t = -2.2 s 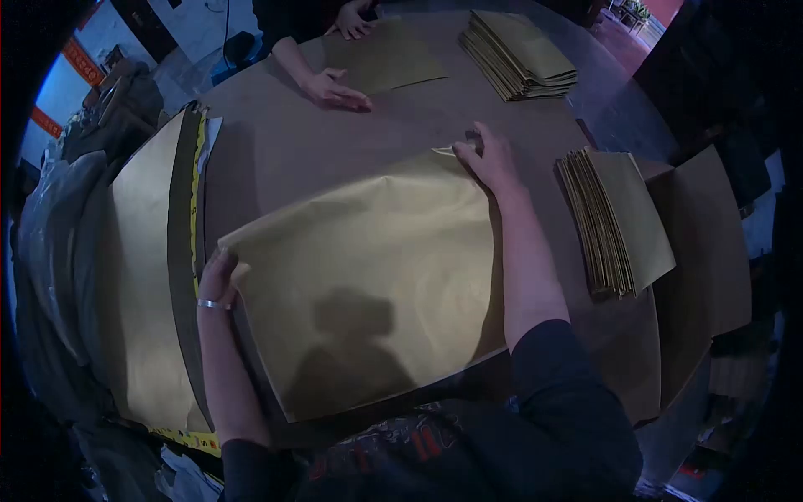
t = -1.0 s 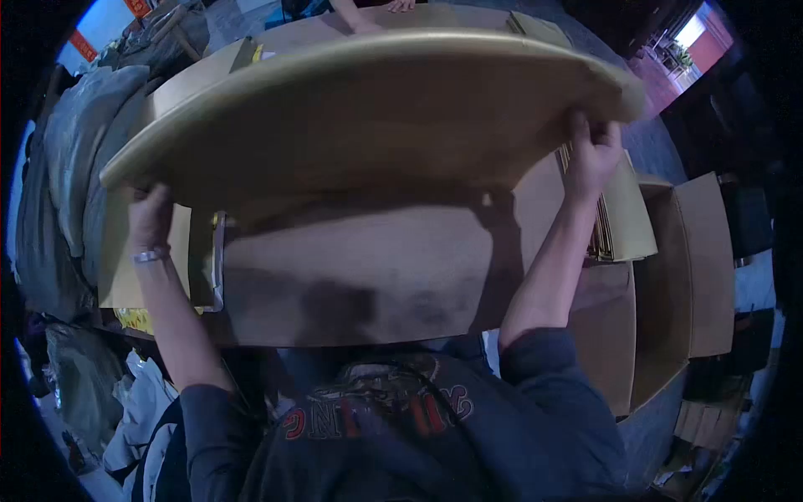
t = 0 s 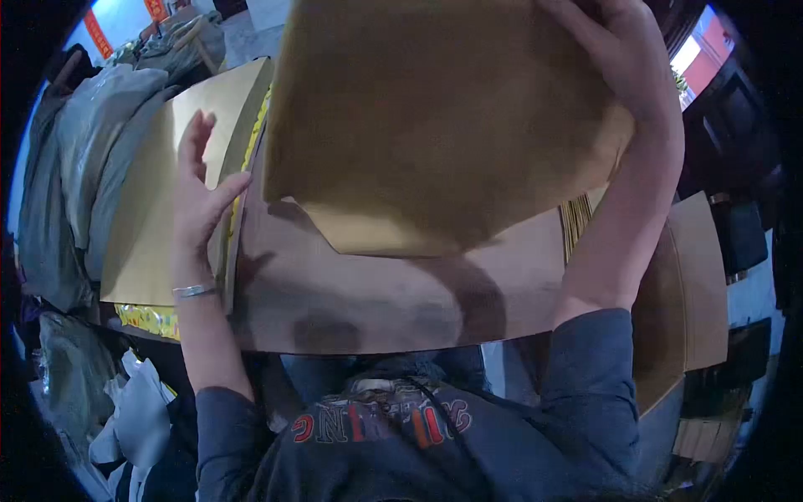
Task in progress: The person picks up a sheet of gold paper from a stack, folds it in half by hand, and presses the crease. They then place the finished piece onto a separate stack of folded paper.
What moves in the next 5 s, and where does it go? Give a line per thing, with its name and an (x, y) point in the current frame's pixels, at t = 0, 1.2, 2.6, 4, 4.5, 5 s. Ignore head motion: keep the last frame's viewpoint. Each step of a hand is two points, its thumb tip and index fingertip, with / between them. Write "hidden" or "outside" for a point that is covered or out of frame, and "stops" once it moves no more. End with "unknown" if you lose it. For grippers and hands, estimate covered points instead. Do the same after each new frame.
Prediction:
gold paper sheet: (439, 107) (444, 107) (387, 109) (354, 113) (412, 166) (394, 184)
left hand: (244, 168)/(198, 116) outside (191, 73)/(189, 57) (199, 103)/(206, 90) (344, 78)/(333, 70) (418, 261)/(411, 224)
right hand: (578, 9)/outside (576, 147)/(557, 149) (613, 10)/outside (592, 9)/(584, 5) (543, 143)/(542, 144) (518, 169)/(520, 171)

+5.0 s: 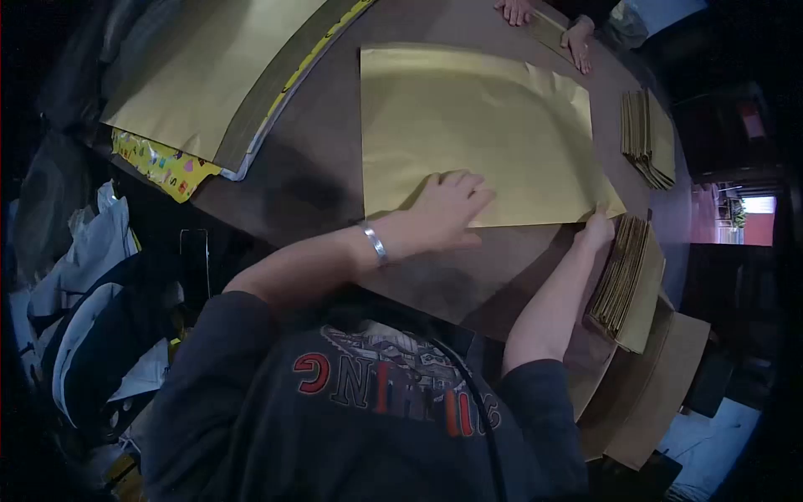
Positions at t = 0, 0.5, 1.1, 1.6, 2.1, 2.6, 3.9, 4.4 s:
gold paper sheet: (483, 136) (484, 137) (490, 137) (474, 167) (499, 182) (484, 167) (454, 155) (457, 154)
left hand: (473, 230)/(489, 190) (497, 239)/(511, 196) (494, 213)/(509, 192) (416, 227)/(438, 211) (422, 236)/(440, 214) (440, 204)/(457, 170) (485, 120)/(485, 90) (485, 120)/(485, 90)
right hand: (600, 198)/(598, 200) (595, 202)/(598, 206) (613, 202)/(615, 201) (568, 253)/(567, 260) (516, 234)/(525, 223) (466, 164)/(482, 143) (565, 126)/(580, 121) (579, 134)/(584, 143)

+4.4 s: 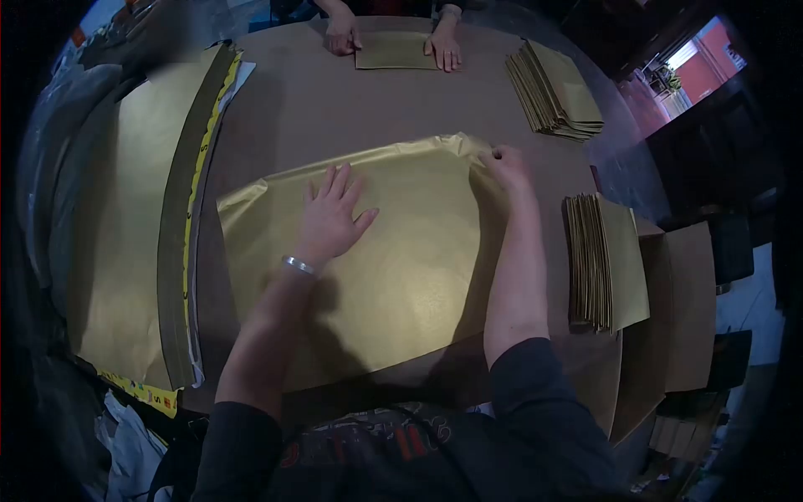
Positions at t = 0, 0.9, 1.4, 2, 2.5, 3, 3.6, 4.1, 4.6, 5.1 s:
gold paper sheet: (366, 257) (379, 250) (373, 250) (368, 256) (366, 258) (372, 260) (362, 258) (358, 270) (347, 297) (392, 345)
left hand: (372, 212)/(357, 177) (371, 212)/(356, 176) (371, 211)/(354, 174) (314, 207)/(291, 175) (246, 211)/(230, 187) (242, 211)/(229, 189) (253, 197)/(236, 181) (240, 221)/(240, 221) (258, 347)/(268, 344) (244, 324)/(237, 297)
right hand: (479, 153)/(491, 155) (391, 182)/(397, 146) (429, 155)/(443, 130) (376, 167)/(391, 137) (260, 203)/(268, 170) (329, 165)/(338, 138) (442, 134)/(458, 118) (340, 243)/(343, 207) (311, 402)/(289, 360) (421, 410)/(411, 401)

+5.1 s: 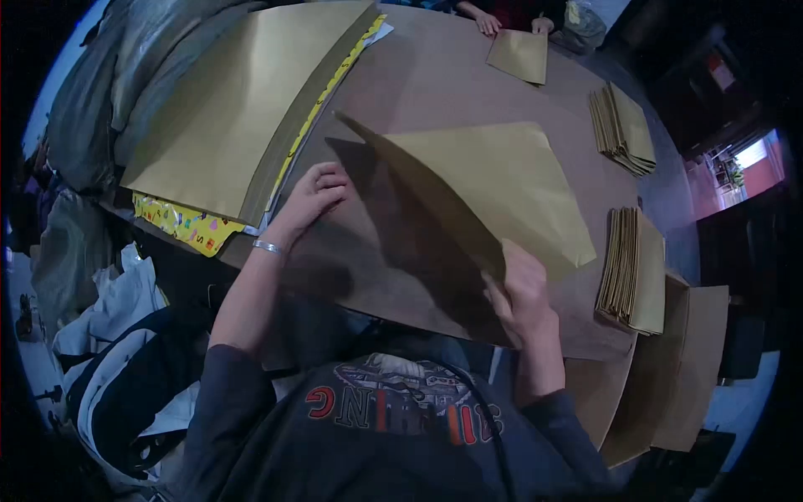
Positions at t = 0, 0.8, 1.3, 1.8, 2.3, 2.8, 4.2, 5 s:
gold paper sheet: (483, 198) (468, 220) (470, 216) (474, 211) (481, 212) (477, 210) (482, 214) (461, 204)
left hand: (341, 185)/(341, 167) (340, 219)/(347, 210) (368, 189)/(364, 188) (368, 206)/(370, 187) (376, 187)/(377, 183) (391, 185)/(389, 176) (457, 169)/(457, 151) (423, 155)/(417, 134)
right hand: (481, 275)/(480, 255) (550, 295)/(547, 287) (536, 270)/(553, 255) (545, 251)/(546, 248) (550, 250)/(550, 246) (549, 246)/(549, 244) (466, 198)/(473, 182) (493, 194)/(508, 176)

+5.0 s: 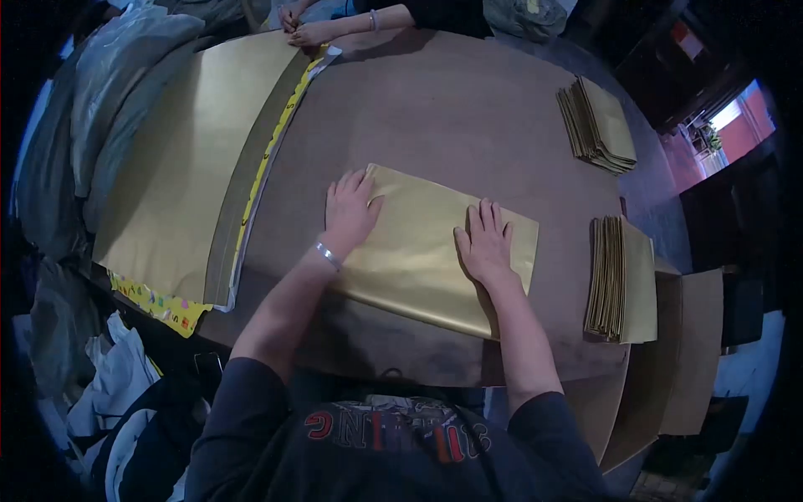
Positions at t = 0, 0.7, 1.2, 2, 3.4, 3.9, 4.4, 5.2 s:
left hand: (379, 201)/(370, 177) (367, 176)/(360, 170) (373, 170)/(370, 166) (370, 169)/(368, 162) (324, 283)/(317, 289) (404, 276)/(393, 239) (397, 212)/(384, 176) (497, 375)/(516, 332)
right hand: (460, 232)/(476, 207) (458, 234)/(473, 208) (457, 235)/(472, 211) (422, 227)/(435, 198) stops

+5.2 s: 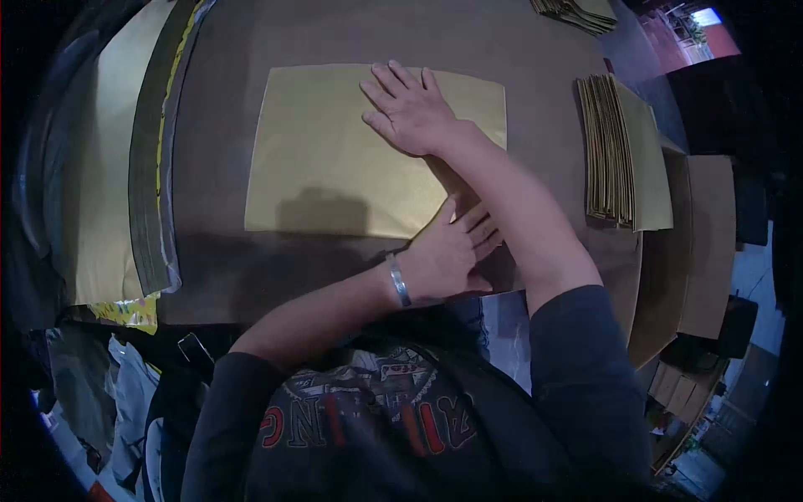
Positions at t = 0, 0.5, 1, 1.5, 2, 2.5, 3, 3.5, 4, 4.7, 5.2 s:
gold paper sheet: (374, 151) (370, 154) (381, 148) (377, 148) (354, 156) (325, 167) (323, 238) (332, 246) (326, 245) (309, 179) (332, 248)
left hand: (485, 284)/(501, 225) (381, 271)/(362, 209) (304, 262)/(287, 217) (271, 241)/(276, 213) (248, 237)/(248, 231) (218, 210)/(219, 201) (258, 340)/(256, 328) (268, 301)/(272, 291) (259, 288)/(262, 277) (243, 237)/(238, 234) (257, 286)/(259, 278)

